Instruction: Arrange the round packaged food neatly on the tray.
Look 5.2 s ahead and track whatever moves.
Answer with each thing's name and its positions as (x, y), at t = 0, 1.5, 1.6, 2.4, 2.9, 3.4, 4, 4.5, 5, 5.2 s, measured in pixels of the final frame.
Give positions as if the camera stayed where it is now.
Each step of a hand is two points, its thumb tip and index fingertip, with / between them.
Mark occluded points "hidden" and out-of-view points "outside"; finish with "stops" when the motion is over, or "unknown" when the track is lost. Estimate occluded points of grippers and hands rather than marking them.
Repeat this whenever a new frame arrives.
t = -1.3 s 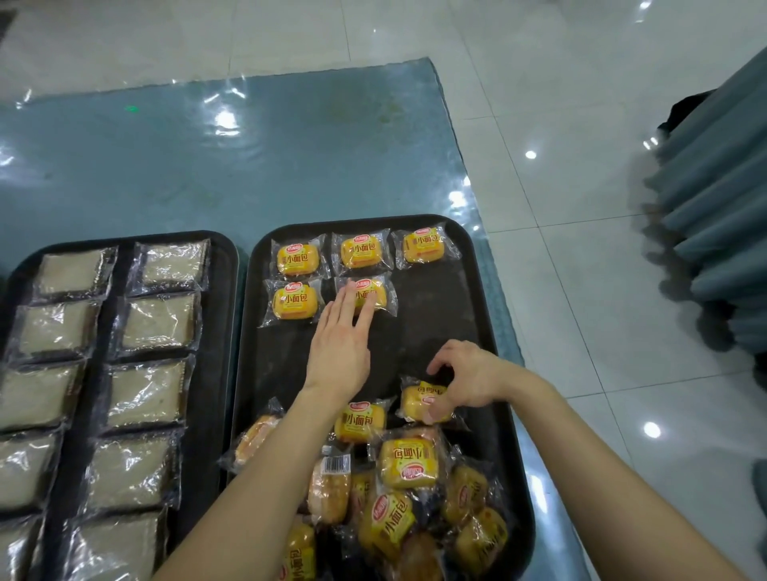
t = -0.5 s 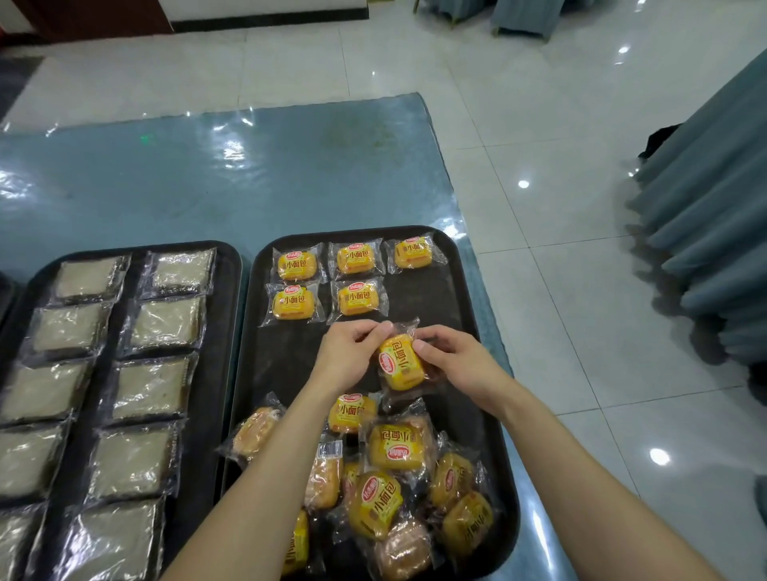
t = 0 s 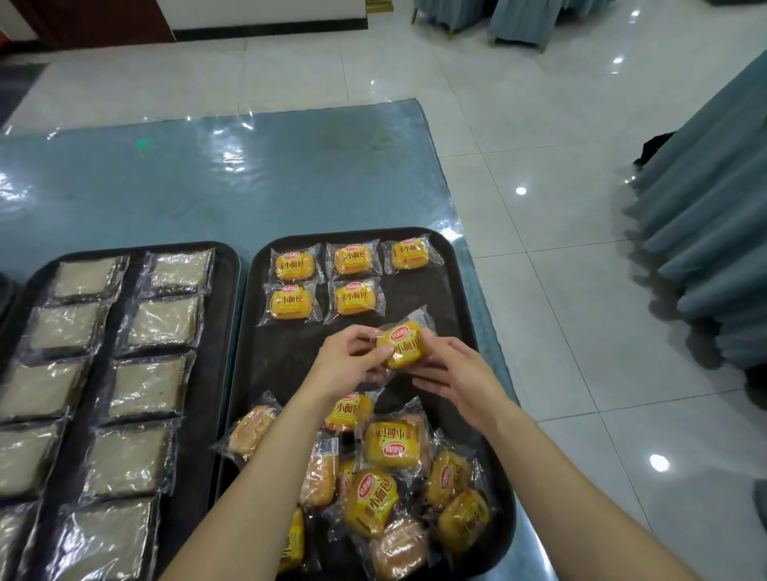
yellow wrapped bun: (401, 344) (413, 297) (416, 296) (402, 300) (416, 292) stops
yellow wrapped bun: (348, 411) (348, 411) (348, 411) (348, 411) (348, 411) (331, 380) (384, 388) (395, 379) (425, 348) (426, 335)
left hand: (389, 349)/(384, 337) (388, 336)/(370, 288) (389, 336)/(369, 288) (389, 336)/(370, 290) (355, 373)/(351, 368) (342, 379)/(321, 366) (377, 372)/(368, 366) (370, 376)/(371, 369) (408, 356)/(396, 337) (412, 344)/(387, 324)
right hand: (421, 337)/(417, 344) (421, 285)/(433, 288) (422, 289)/(444, 284) (396, 271)/(405, 244) (402, 374)/(402, 367) (388, 407)/(391, 404) (407, 379)/(404, 378) (427, 369)/(421, 374) (455, 348)/(460, 339) (438, 346)/(453, 325)

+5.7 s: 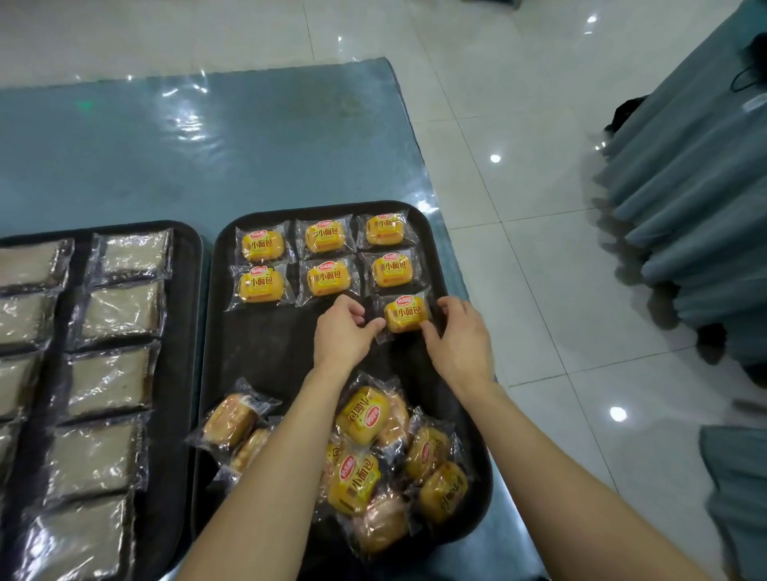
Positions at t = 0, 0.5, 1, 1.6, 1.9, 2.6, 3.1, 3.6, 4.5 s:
yellow wrapped bun: (363, 413) (357, 416) (319, 357) (326, 348) (323, 324) (326, 325) stops
yellow wrapped bun: (229, 420) (229, 420) (229, 420) (229, 420) (229, 420) (229, 420) (235, 415) (238, 396) (262, 358)
left hand: (381, 319)/(363, 312) (370, 409)/(356, 385) (319, 367)/(307, 353) (292, 333)/(297, 334) (314, 339)/(290, 315) (296, 339)/(289, 327) (246, 413)/(228, 402) (245, 415)/(243, 384) (259, 361)/(259, 349)
right hand: (425, 320)/(439, 300) (376, 396)/(379, 381) (352, 363)/(347, 368) (359, 341)/(362, 339) (346, 323)/(358, 305) (332, 345)/(337, 333) (293, 395)/(307, 405) (295, 350)/(290, 383) (309, 352)/(305, 352)

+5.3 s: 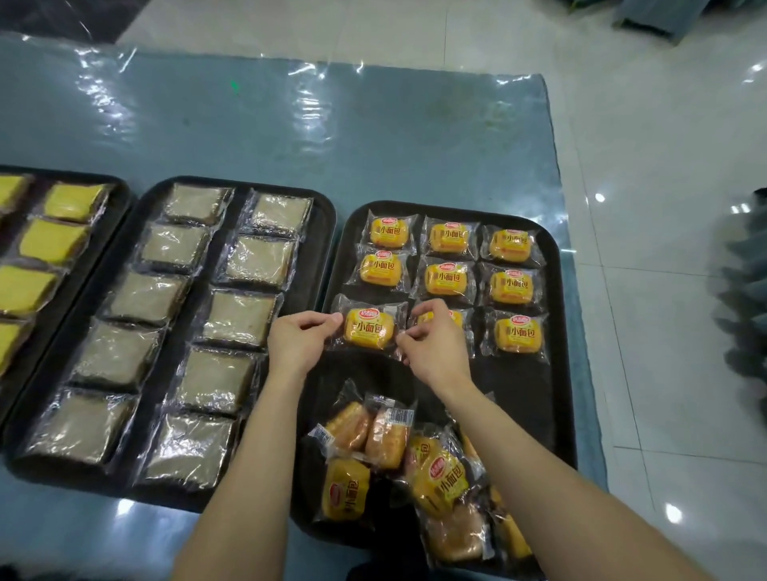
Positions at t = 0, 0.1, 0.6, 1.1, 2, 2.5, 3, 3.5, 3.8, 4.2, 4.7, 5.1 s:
yellow wrapped bun: (474, 433) (474, 433) (474, 433) (474, 433) (471, 383) (465, 377) (486, 380) (507, 404) (504, 386) (519, 391) (527, 394) (525, 393)
left hand: (338, 315)/(335, 319) (340, 308)/(337, 312) (345, 299)/(336, 302) (388, 353)/(389, 320) (429, 352)/(442, 373) (450, 376)/(441, 347) (470, 383)/(471, 354) (481, 375)/(479, 368) (466, 358)/(465, 359) (473, 368)/(471, 368) (484, 382)/(479, 381) (483, 378)/(473, 375)
right hand: (403, 334)/(414, 311) (406, 328)/(408, 308) (402, 312)/(398, 304) (463, 370)/(462, 360) (477, 405)/(493, 377) (493, 375)/(493, 364) (516, 380)/(506, 376) (516, 372)/(511, 372) (526, 363)/(521, 373) (532, 398)/(536, 388) (548, 403)/(545, 395) (556, 394)/(559, 389)

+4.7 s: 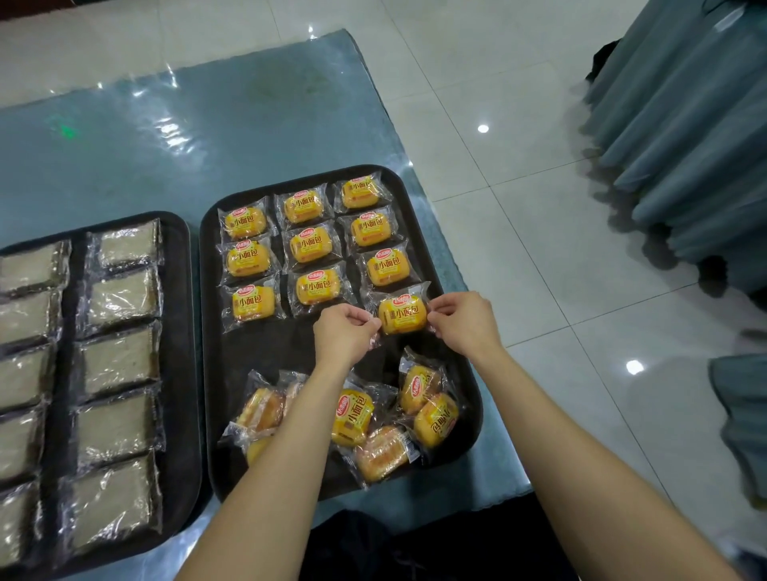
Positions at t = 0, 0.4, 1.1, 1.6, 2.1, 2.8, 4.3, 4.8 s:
yellow wrapped bun: (436, 419) (436, 419) (436, 389) (356, 313) (339, 335) (330, 332) stops
left hand: (375, 320)/(370, 320) (377, 317)/(366, 318) (349, 369)/(347, 373) (334, 334)/(330, 318) (314, 322)/(317, 311) (308, 310)/(314, 309) (306, 349)/(293, 325) (350, 355)/(341, 325)
right hand: (432, 314)/(428, 308) (432, 303)/(436, 298) (439, 350)/(443, 352) (374, 343)/(376, 324) (361, 314)/(357, 316) (345, 324)/(350, 325) (364, 325)/(368, 308) (410, 380)/(417, 341)

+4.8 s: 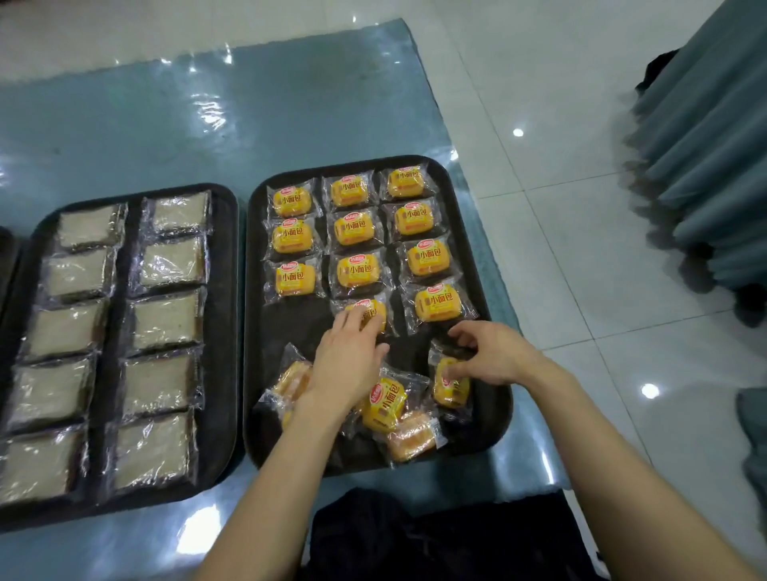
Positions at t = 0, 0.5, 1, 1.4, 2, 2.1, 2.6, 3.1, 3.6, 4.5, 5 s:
yellow wrapped bun: (452, 381) (476, 356) (475, 337) (454, 336) (452, 346) stops
yellow wrapped bun: (383, 403) (383, 403) (383, 403) (383, 403) (383, 403) (383, 403) (383, 403) (383, 403) (383, 403) (354, 416) (474, 371)
yellow wrapped bun: (410, 436) (410, 436) (408, 437) (372, 443) (379, 445) stops
yellow wrapped bun: (337, 396) (337, 396) (337, 396) (313, 382) (317, 391) stops
left hand: (385, 339)/(378, 309) (390, 333)/(383, 308) (428, 450)/(425, 409) (392, 453)/(389, 416) (429, 360)/(417, 345) (429, 367)/(415, 352) (430, 368)/(411, 357) (434, 365)/(403, 321) (434, 362)/(409, 324) (359, 438)/(351, 355) (416, 355)/(412, 346)
right hand: (442, 370)/(450, 333) (467, 342)/(488, 335) (486, 324)/(492, 308) (469, 328)/(469, 324) (455, 373)/(463, 335) (455, 379)/(465, 347) (463, 368)/(478, 347) (457, 364)/(479, 306) (456, 355)/(472, 311) (367, 393)/(377, 391) (461, 367)/(464, 350)

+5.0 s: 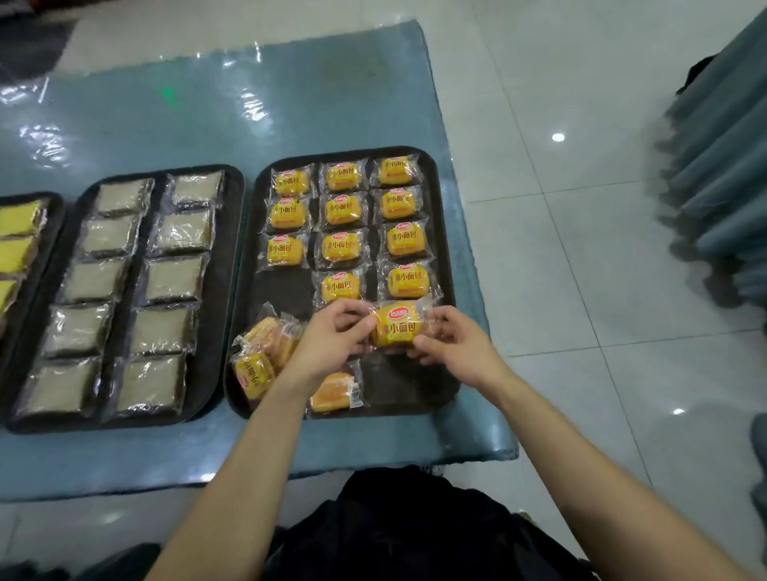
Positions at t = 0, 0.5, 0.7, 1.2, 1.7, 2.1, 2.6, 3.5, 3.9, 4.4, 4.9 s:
yellow wrapped bun: (398, 323) (419, 355) (418, 355) (413, 350) (413, 371) (413, 372) stops
yellow wrapped bun: (333, 392) (333, 392) (333, 392) (333, 392) (333, 392) (333, 392) (329, 392) (344, 349) (354, 349) (365, 348) (365, 348)
yellow wrapped bun: (254, 373) (254, 373) (254, 373) (254, 373) (254, 373) (254, 373) (256, 374) (259, 376) (256, 378) (197, 332) (232, 303)
yellow wrapped bun: (284, 344) (284, 344) (284, 344) (284, 344) (284, 344) (284, 344) (284, 344) (284, 344) (284, 344) (260, 364) (256, 366)
yellow wrapped bun: (260, 333) (260, 333) (260, 333) (260, 333) (260, 333) (260, 333) (260, 333) (260, 333) (260, 333) (289, 389) (286, 383)
left hand: (373, 319)/(372, 313) (403, 349)/(401, 334) (400, 363)/(395, 346) (393, 366)/(378, 353) (397, 388)/(379, 347) (403, 382)/(389, 339) (302, 376)/(294, 316) (261, 365)/(269, 329) (263, 378)/(264, 352) (193, 316)/(198, 310) (233, 309)/(230, 286)
right hand: (415, 335)/(420, 321) (425, 334)/(427, 335) (426, 335)/(426, 338) (427, 368)/(437, 349) (429, 386)/(433, 349) (423, 385)/(422, 355) (331, 387)/(345, 341) (318, 376)/(343, 358) (293, 343)/(282, 307) (288, 355)/(265, 338) (263, 296)/(263, 295)

